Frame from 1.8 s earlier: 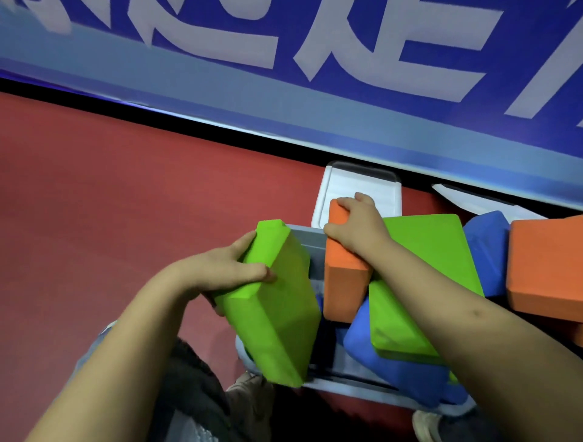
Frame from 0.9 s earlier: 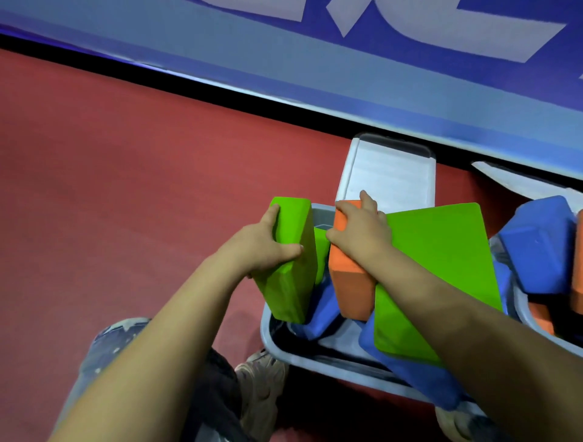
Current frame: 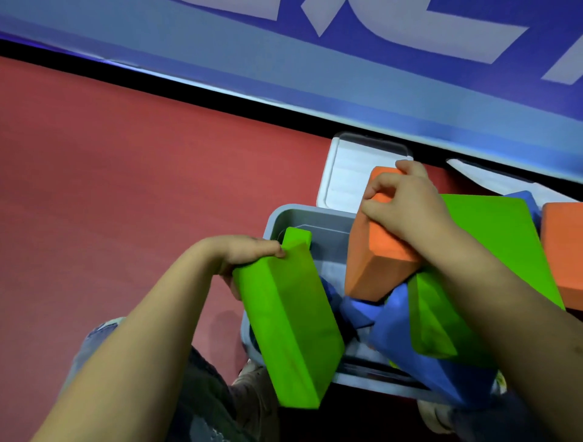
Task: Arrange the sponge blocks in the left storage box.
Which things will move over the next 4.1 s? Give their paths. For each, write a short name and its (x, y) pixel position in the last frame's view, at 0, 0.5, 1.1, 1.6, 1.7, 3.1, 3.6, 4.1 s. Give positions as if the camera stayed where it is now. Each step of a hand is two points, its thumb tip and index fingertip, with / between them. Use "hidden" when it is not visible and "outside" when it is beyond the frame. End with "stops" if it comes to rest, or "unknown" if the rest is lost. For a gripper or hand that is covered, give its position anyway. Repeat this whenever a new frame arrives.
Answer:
green sponge block: (290, 324) (271, 205) (273, 233) (267, 239) (264, 239) (273, 208) (270, 222) (252, 279)
orange sponge block: (378, 242) (380, 245) (367, 238) (374, 234) (379, 234) (341, 227) (348, 239) (354, 244)
left hand: (288, 258)/(285, 260) (250, 195)/(228, 175) (266, 251)/(226, 237) (256, 268)/(236, 268) (255, 264)/(238, 271) (282, 234)/(246, 186) (274, 224)/(242, 190) (259, 229)/(259, 208)
right hand: (363, 206)/(363, 198) (361, 215)/(360, 204) (353, 215)/(353, 203) (362, 210)/(363, 198) (366, 208)/(367, 197) (328, 203)/(327, 195) (334, 209)/(333, 199) (337, 212)/(335, 202)

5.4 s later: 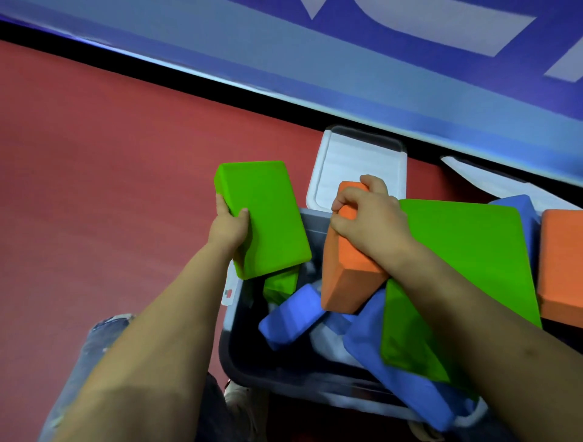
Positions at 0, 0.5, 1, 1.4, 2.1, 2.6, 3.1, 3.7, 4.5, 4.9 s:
green sponge block: (262, 217) (253, 216) (267, 213) (278, 222) (284, 219) stops
orange sponge block: (350, 253) (351, 259) (354, 257) (352, 255) (358, 257) (363, 258) (378, 250) (398, 252) (404, 255) (406, 256)
blue sponge block: (292, 316) (292, 316) (292, 316) (292, 316) (297, 310) (302, 338) (303, 346) (289, 332) (267, 333) (272, 330)
left hand: (247, 209)/(215, 193) (259, 228)/(224, 205) (253, 233)/(222, 203) (250, 233)/(242, 212) (285, 332)/(271, 302) (278, 342)/(296, 310) (283, 343)/(305, 314) (298, 329)/(266, 247) (270, 287)/(232, 264) (279, 279)/(241, 260)
right hand: (335, 218)/(331, 208) (333, 224)/(330, 213) (339, 221)/(334, 210) (338, 218)/(334, 206) (342, 216)/(340, 205) (347, 220)/(345, 208) (367, 207)/(366, 196) (388, 205)/(391, 194) (397, 209)/(396, 195) (396, 212)/(394, 199)

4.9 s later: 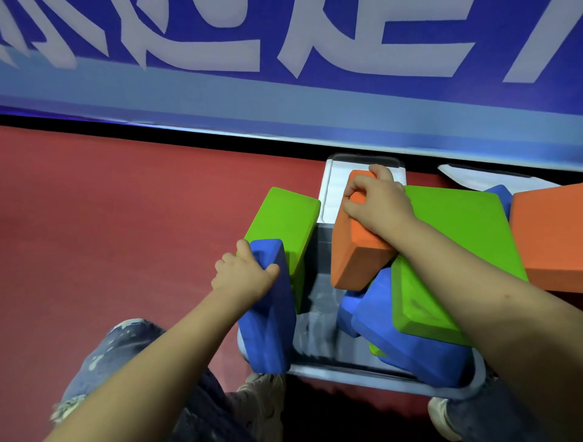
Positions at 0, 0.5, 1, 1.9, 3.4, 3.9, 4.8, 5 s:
green sponge block: (284, 223) (284, 223) (284, 223) (284, 223) (275, 227) (289, 227) (246, 222) (256, 241)
orange sponge block: (360, 235) (361, 235) (360, 238) (348, 242) (326, 249) (331, 274) (318, 289) (319, 302)
green sponge block: (457, 262) (457, 262) (457, 262) (457, 262) (457, 262) (457, 262) (457, 262) (403, 284)
blue sponge block: (269, 305) (274, 295) (274, 309) (282, 311) (284, 332) stops
left hand: (271, 266)/(243, 255) (283, 290)/(247, 281) (282, 317)/(256, 284) (307, 329)/(285, 296) (253, 256)/(246, 263) (271, 236)/(253, 243) (225, 206)/(206, 202) (240, 212)/(224, 203)
right hand: (345, 203)/(344, 194) (348, 203)/(346, 194) (346, 206)/(345, 198) (325, 217)/(326, 209) (303, 221)/(303, 214) (319, 237)/(319, 214) (299, 243)/(308, 240) (325, 259)/(341, 254)

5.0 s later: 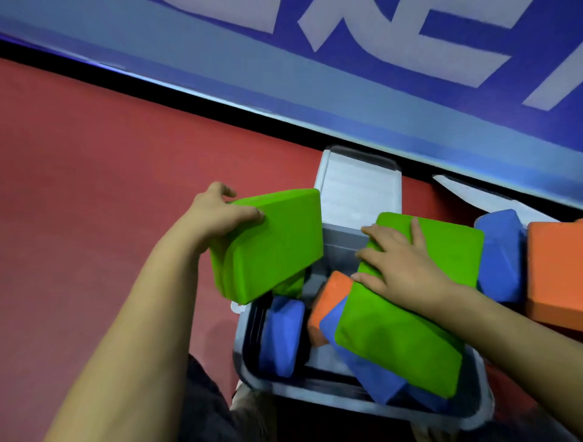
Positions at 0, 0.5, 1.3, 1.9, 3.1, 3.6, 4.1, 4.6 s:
green sponge block: (269, 244) (299, 316) (299, 328) (287, 323) (237, 314) (249, 314) (259, 302) (263, 278)
green sponge block: (410, 301) (380, 317) (413, 322) (391, 275) (354, 321) stops
blue sponge block: (364, 363) (364, 363) (364, 363) (364, 363) (358, 313) (329, 212) (284, 229) (329, 286)
left hand: (259, 209)/(236, 193) (301, 287)/(266, 266) (289, 309)/(254, 287) (259, 285)/(258, 294) (210, 279)/(201, 278) (229, 281)/(221, 281) (238, 284)/(231, 281) (266, 293)/(233, 274)
right hand: (359, 279)/(371, 272) (420, 326)/(444, 315) (437, 321)/(418, 324) (402, 272)/(380, 288) (359, 339)/(404, 335) (333, 275)/(392, 225) (307, 294)/(320, 248) (368, 305)/(360, 286)

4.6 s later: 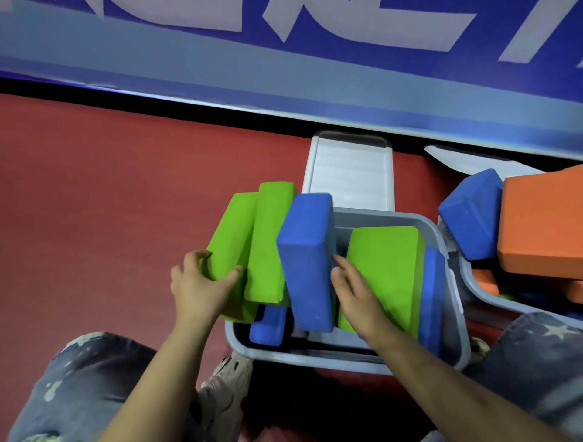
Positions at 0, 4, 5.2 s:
green sponge block: (231, 253) (295, 232) (295, 232)
blue sponge block: (307, 260) (323, 295) (323, 295)
green sponge block: (384, 281) (443, 200) (441, 201)
blue sponge block: hidden (349, 272) (381, 249)
left hand: (239, 267)/(210, 255) (358, 234)/(350, 230) (359, 249)/(336, 229)
right hand: (327, 268)/(327, 255) (442, 222)/(448, 192) (442, 225)/(447, 195)

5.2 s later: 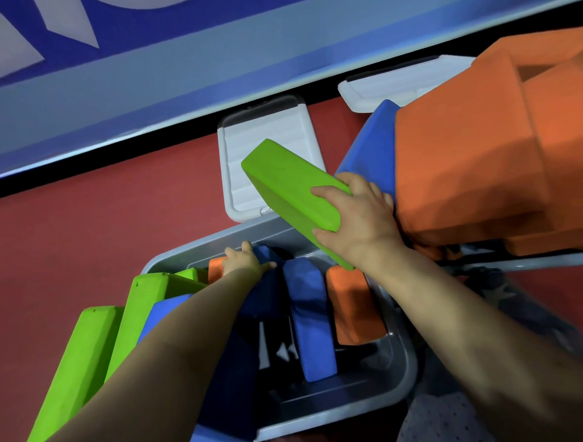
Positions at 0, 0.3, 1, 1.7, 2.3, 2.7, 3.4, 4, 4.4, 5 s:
green sponge block: (301, 199) (302, 196) (297, 189) (301, 191) (292, 182) (297, 189) (296, 189) (297, 188) (299, 191) (293, 182)
blue sponge block: (262, 284) (246, 275) stops
blue sponge block: (310, 317) (310, 317) (303, 318) (287, 293) (292, 286) (292, 293) (287, 276) (274, 267) stops
orange sponge block: (355, 305) (355, 305) (355, 305) (355, 305) (355, 305) (355, 305) (355, 305) (322, 301) (320, 303) (314, 299)
left hand: (274, 263)/(244, 250) (299, 246)/(289, 239) (312, 274)/(287, 263) (300, 272)/(276, 248) (308, 286)/(282, 273) (303, 266)/(297, 245) (296, 248)/(276, 237) (341, 311)/(341, 273) (325, 292)/(313, 264) (349, 295)/(329, 253)
right hand: (315, 229)/(310, 184) (316, 225)/(313, 180) (316, 220)/(316, 179) (314, 219)/(316, 176) stops

